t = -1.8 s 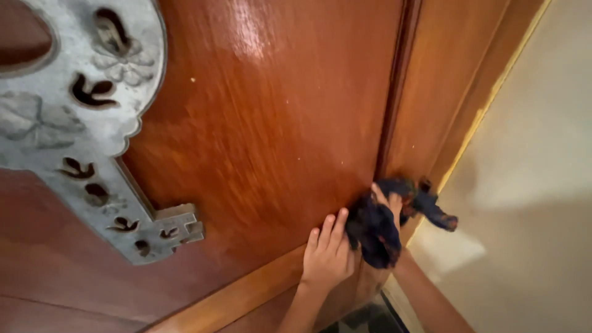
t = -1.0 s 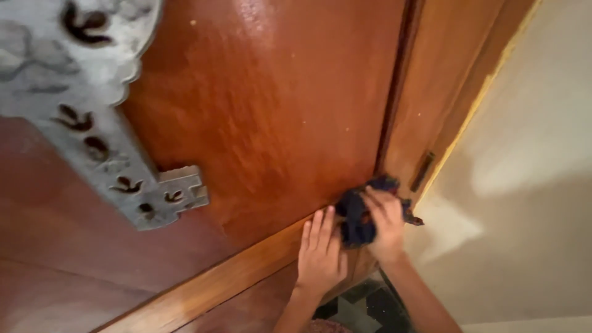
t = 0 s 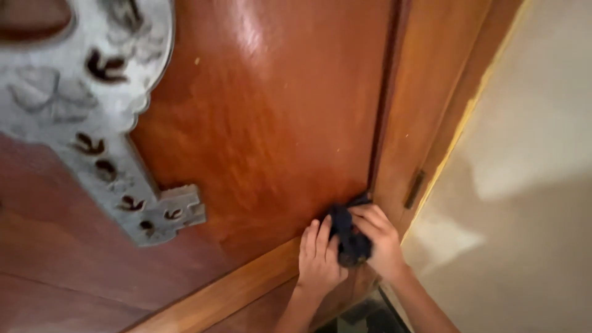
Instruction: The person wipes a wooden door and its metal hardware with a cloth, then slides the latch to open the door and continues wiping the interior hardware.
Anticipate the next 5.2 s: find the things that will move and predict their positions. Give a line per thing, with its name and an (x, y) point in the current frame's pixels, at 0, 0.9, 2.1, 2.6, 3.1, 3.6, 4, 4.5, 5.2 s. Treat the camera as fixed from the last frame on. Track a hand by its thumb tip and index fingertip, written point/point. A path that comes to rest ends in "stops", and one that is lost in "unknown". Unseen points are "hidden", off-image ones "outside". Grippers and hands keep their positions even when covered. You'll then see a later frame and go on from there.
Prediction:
dark navy patterned cloth: (350, 234) (382, 141) (394, 121) (388, 125) (425, 19) (410, 86) (409, 123) (441, 165) (401, 214)
left hand: (342, 250)/(335, 233) (366, 169)/(369, 145) (357, 159)/(361, 133) (358, 156)/(363, 127) (358, 157)/(361, 124) (365, 155)/(370, 120) (392, 178)/(397, 147) (393, 199)/(399, 172) (381, 254)/(387, 228)
right hand: (357, 231)/(353, 213) (390, 136)/(396, 116) (399, 90)/(410, 70) (385, 104)/(398, 93) outside (435, 43)/(446, 33) (408, 134)/(433, 117) (431, 167)/(456, 148) (389, 224)/(396, 212)

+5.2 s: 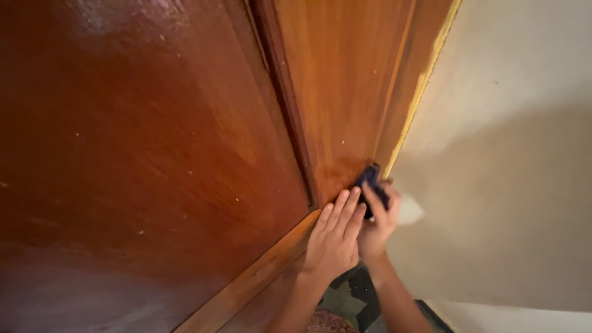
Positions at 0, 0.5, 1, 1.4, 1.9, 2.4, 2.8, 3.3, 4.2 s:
dark navy patterned cloth: (371, 189) (376, 179) (376, 173) (386, 171) (337, 199) (346, 200) (320, 226) (341, 209) (361, 209)
left hand: (353, 230)/(358, 204) (356, 227)/(358, 193) (355, 227)/(357, 193) (354, 233)/(359, 202) (329, 253)/(326, 227) (317, 265)/(313, 240) (294, 269)/(289, 242) (273, 284)/(270, 260) (283, 289)/(276, 262)
right hand: (360, 200)/(366, 187) (375, 185)/(384, 171) (373, 183)/(381, 164) (380, 178)/(389, 160) (335, 207)/(345, 190) (341, 202)/(348, 182) (320, 220)/(318, 203) (341, 201)/(343, 192) (328, 224)/(352, 206)

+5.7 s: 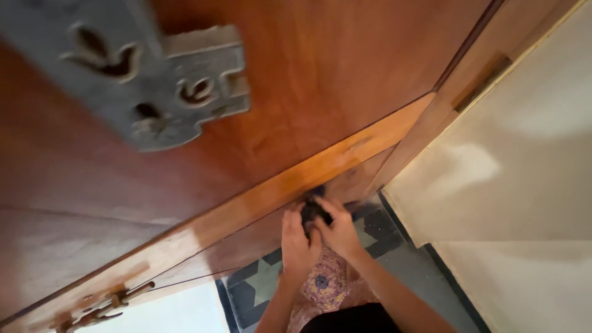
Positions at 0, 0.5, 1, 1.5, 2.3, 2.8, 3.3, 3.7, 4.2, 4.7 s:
dark navy patterned cloth: (314, 210) (300, 184) (259, 192) (225, 206) (155, 230) (147, 238) (147, 251) (88, 268) (89, 259) (87, 277)
left hand: (311, 227)/(302, 204) (272, 233)/(266, 211) (217, 246)/(210, 224) (184, 255)/(174, 233) (92, 291)/(102, 258) (57, 324)/(66, 268) outside/(37, 296) outside/(1, 318) outside outside
right hand: (328, 207)/(328, 191) (291, 206)/(285, 190) (255, 216)/(235, 206) (233, 228)/(215, 218) (158, 257)/(140, 244) (146, 269)/(132, 252) (142, 265)/(122, 258) (88, 288)/(61, 280) (80, 289)/(71, 272) (75, 310)/(58, 300)

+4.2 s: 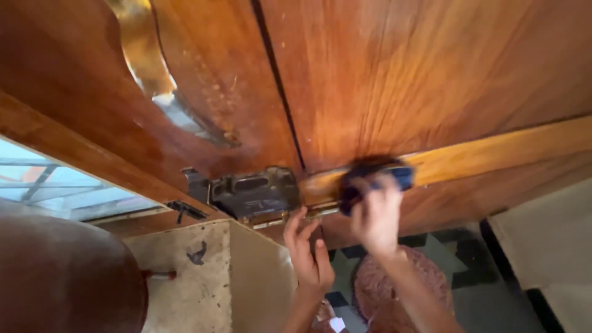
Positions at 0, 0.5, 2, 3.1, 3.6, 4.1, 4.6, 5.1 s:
dark navy patterned cloth: (372, 181) (342, 200) (298, 225) (379, 216) (432, 210) (441, 208) (507, 194) (536, 191)
left hand: (318, 238)/(314, 223) (277, 238)/(272, 225) (309, 238)/(309, 222) (394, 216)/(399, 192) (407, 226)/(401, 207) (427, 221)/(416, 201) (471, 214)/(463, 194) (516, 205)/(511, 188)
right hand: (353, 206)/(354, 188) (321, 225)/(313, 212) (319, 243)/(316, 214) (391, 244)/(408, 214) (439, 211)/(450, 200) (456, 204)/(469, 196) (514, 193)/(523, 189) (543, 191)/(559, 183)

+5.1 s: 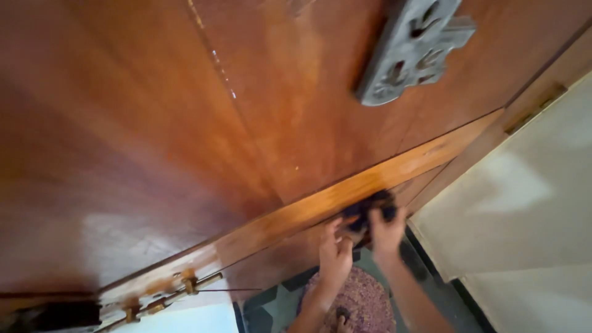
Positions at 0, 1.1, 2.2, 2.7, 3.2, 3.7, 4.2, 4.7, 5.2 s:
dark navy patterned cloth: (368, 211) (436, 164) (556, 55) (550, 59) (533, 81) (533, 91) (522, 100) (471, 138) (471, 108)
left hand: (346, 236)/(340, 219) (425, 189)/(426, 183) (497, 122)/(496, 101) (514, 110)/(505, 94) (518, 113)/(508, 96) (503, 123)/(499, 101) (500, 128)/(496, 108) (473, 140)/(469, 119) (458, 146)/(460, 126)
right hand: (372, 210)/(384, 199) (441, 159)/(451, 151) (547, 77)/(562, 43) (541, 76)/(559, 37) (534, 87)/(547, 69) (528, 90)/(545, 73) (516, 103)/(535, 85) (481, 131)/(491, 121) (467, 112)/(477, 99)

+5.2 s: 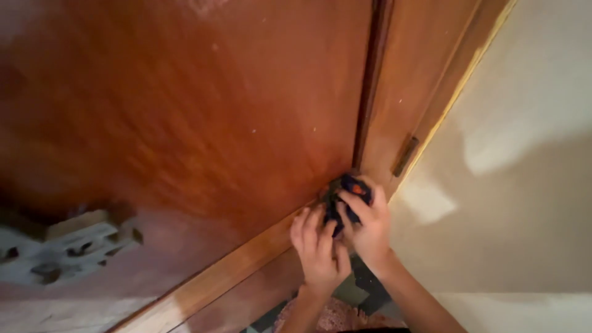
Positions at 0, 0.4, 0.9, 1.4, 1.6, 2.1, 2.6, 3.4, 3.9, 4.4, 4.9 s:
dark navy patterned cloth: (344, 199) (322, 213) (322, 209) (354, 191) (352, 192) (352, 196) (335, 233) (314, 260) (302, 273) (261, 289) (215, 306)
left hand: (335, 240)/(332, 220) (315, 253)/(312, 228) (312, 260)/(308, 234) (315, 252)/(319, 228) (315, 244)/(316, 222) (312, 242)/(311, 221) (316, 262)/(308, 237) (293, 277)/(291, 253) (255, 313)/(255, 289) outside/(207, 317) outside/(191, 323)
right hand: (343, 201)/(347, 191) (319, 220)/(320, 207) (329, 209)/(332, 202) (351, 192)/(369, 174) (339, 201)/(359, 184) (341, 207)/(361, 190) (337, 232)/(338, 219) (317, 248)/(320, 234) (300, 254)/(310, 246) (263, 275)/(269, 271) (221, 294)/(230, 287)

